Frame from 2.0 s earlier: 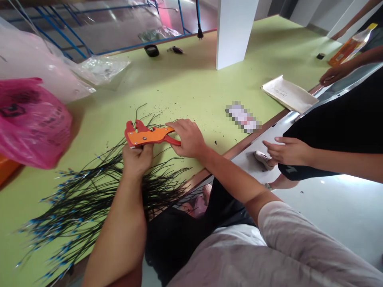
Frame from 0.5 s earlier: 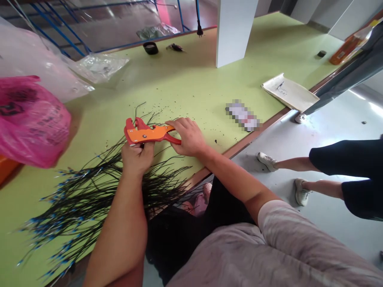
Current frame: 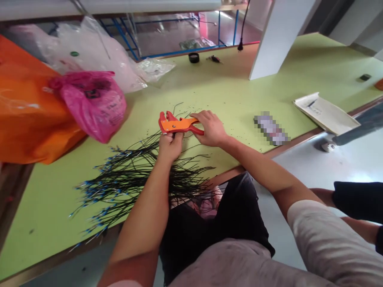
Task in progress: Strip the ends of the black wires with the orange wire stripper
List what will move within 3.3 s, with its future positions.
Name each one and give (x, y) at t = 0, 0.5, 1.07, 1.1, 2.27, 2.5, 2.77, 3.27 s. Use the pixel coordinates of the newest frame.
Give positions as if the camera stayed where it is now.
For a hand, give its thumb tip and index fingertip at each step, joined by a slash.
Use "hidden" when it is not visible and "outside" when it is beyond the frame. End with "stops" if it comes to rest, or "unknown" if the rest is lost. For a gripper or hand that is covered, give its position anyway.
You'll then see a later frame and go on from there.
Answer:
orange wire stripper: (179, 125) (178, 128) (177, 129) (174, 130) (177, 133) stops
black wire with blue tip: (173, 136) (171, 139) (169, 140) (166, 140) (165, 143) (165, 142) (167, 142) hidden
left hand: (182, 130)/(185, 133) (180, 132)/(182, 129) (177, 132)/(178, 133) (177, 132)/(177, 133) (178, 131)/(173, 130) (179, 132)/(174, 130) (178, 133)/(176, 131) unknown
right hand: (193, 132)/(189, 117) (193, 132)/(188, 119) (191, 133)/(188, 121) (190, 133)/(188, 121) (190, 134)/(187, 124) stops

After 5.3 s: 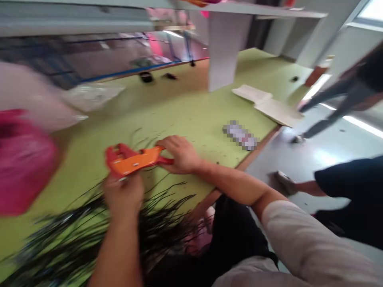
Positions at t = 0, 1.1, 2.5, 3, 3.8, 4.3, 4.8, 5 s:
orange wire stripper: (138, 161) (138, 163) (138, 162) (150, 141) (175, 117) (172, 118) (146, 149) (142, 157)
black wire with blue tip: (127, 179) (122, 181) (124, 180) (135, 161) (141, 167) hidden hidden hidden
black wire with blue tip: hidden hidden hidden hidden hidden (169, 184) (141, 175) (142, 181)
left hand: (145, 159)/(141, 155) (135, 164)/(131, 158) (137, 165)/(140, 163) (137, 161)/(141, 163) (163, 171)/(145, 170) (172, 185)/(169, 185) (139, 161)/(130, 167) (135, 164)/(125, 169)
right hand: (150, 162)/(151, 148) (152, 163)/(157, 154) (151, 163)/(152, 150) (150, 152)/(166, 153) (167, 127)/(178, 134) (164, 128)/(175, 134) (156, 158)/(151, 144) (154, 162)/(148, 146)

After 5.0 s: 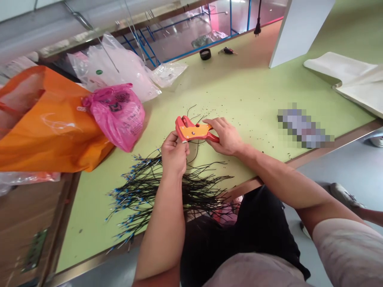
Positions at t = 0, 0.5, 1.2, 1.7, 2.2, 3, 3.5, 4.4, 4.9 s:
orange wire stripper: (196, 132) (193, 135) (192, 137) (192, 137) (192, 137) (191, 137) (230, 95) (222, 100) (219, 101)
black wire with blue tip: (194, 151) (196, 154) (195, 154) (196, 154) (196, 155) (196, 154) (201, 146) hidden hidden
left hand: (191, 136)/(184, 138) (198, 138)/(188, 138) (199, 138)/(186, 140) (197, 138)/(187, 139) (197, 138)/(187, 140) (197, 138)/(187, 141) (197, 147)/(201, 147) (192, 155)/(194, 154) (199, 173)/(201, 170)
right hand: (204, 139)/(201, 123) (203, 138)/(201, 125) (202, 138)/(202, 127) (204, 138)/(202, 126) (204, 139)/(202, 128) (203, 139)/(206, 135) (221, 106)/(227, 114) (216, 111)/(225, 117) (215, 113)/(223, 117)

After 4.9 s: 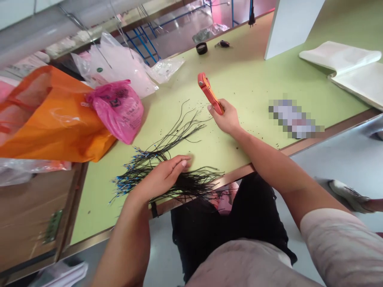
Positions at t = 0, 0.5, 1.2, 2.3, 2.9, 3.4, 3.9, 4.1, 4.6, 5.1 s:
orange wire stripper: (210, 94) (210, 96) (207, 99) (185, 131) (184, 129) (183, 132) (183, 132) (184, 133) (184, 133) (190, 121)
black wire with blue tip: hidden hidden (194, 135) (175, 144) (173, 140) (174, 145) (173, 146) (173, 146) (174, 146) (177, 134)
left hand: (190, 162)/(194, 160) (188, 143)/(191, 136) (198, 135)/(200, 137) (186, 130)/(183, 130) (185, 132)/(184, 132) (185, 133)/(180, 131) (184, 133)/(181, 131) (184, 134)/(180, 131) (184, 133)/(181, 133) (185, 129)/(185, 131)
right hand: (207, 105)/(215, 110) (206, 106)/(214, 110) (202, 112)/(210, 111) (195, 132)/(194, 120) (196, 130)/(201, 128) (194, 132)/(193, 121) (194, 133)/(193, 123) (194, 133)/(193, 123) (195, 133)/(195, 124) (195, 127)/(206, 128)

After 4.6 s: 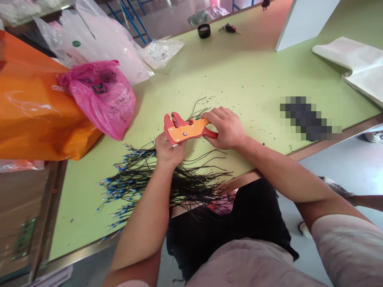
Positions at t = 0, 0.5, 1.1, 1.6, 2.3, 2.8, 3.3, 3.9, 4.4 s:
orange wire stripper: (189, 130) (195, 117) (240, 110) (242, 111) (236, 114) (191, 125) (193, 123) (192, 124) (243, 94)
black wire with blue tip: (177, 144) (181, 131) hidden hidden hidden hidden hidden hidden hidden
black wire with blue tip: hidden hidden hidden (194, 131) (192, 122) (187, 136) (188, 136) (187, 136) (193, 131)
left hand: (189, 130)/(184, 130) (192, 127)/(189, 128) (222, 163)/(223, 158) (191, 133)/(191, 132) (194, 123)/(193, 121) (191, 123)/(190, 121) (193, 128)/(191, 130) (193, 129)/(191, 132) (194, 134)/(193, 128)
right hand: (201, 131)/(200, 120) (201, 124)/(212, 125) (238, 124)/(241, 120) (236, 122)/(239, 118) (232, 126)/(235, 117) (200, 132)/(202, 119) (201, 133)/(204, 120) (200, 132)/(207, 131) (230, 104)/(225, 107)

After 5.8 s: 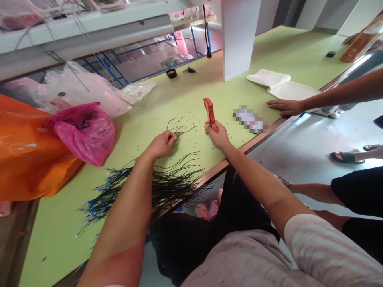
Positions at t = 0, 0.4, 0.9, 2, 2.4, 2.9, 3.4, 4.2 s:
orange wire stripper: (211, 114) (204, 118) (206, 118) (215, 112) (211, 112) (209, 112) (207, 115) outside
black wire with blue tip: (177, 137) (179, 138) (170, 144) hidden hidden hidden hidden hidden
black wire with blue tip: hidden hidden hidden (180, 150) (181, 149) (187, 150) (187, 146) (173, 141)
left hand: (176, 138)/(175, 141) (179, 140)/(180, 139) (171, 146)/(171, 142) (179, 151)/(179, 148) (181, 151)/(184, 147) (187, 153)/(188, 151) (185, 147)/(186, 149) (178, 139)/(174, 141)
right hand: (205, 125)/(205, 124) (200, 128)/(203, 127) (201, 127)/(203, 126) (205, 122)/(209, 124) (202, 122)/(205, 123) (201, 123)/(203, 123) (201, 126)/(203, 125) (72, 120)/(77, 105)

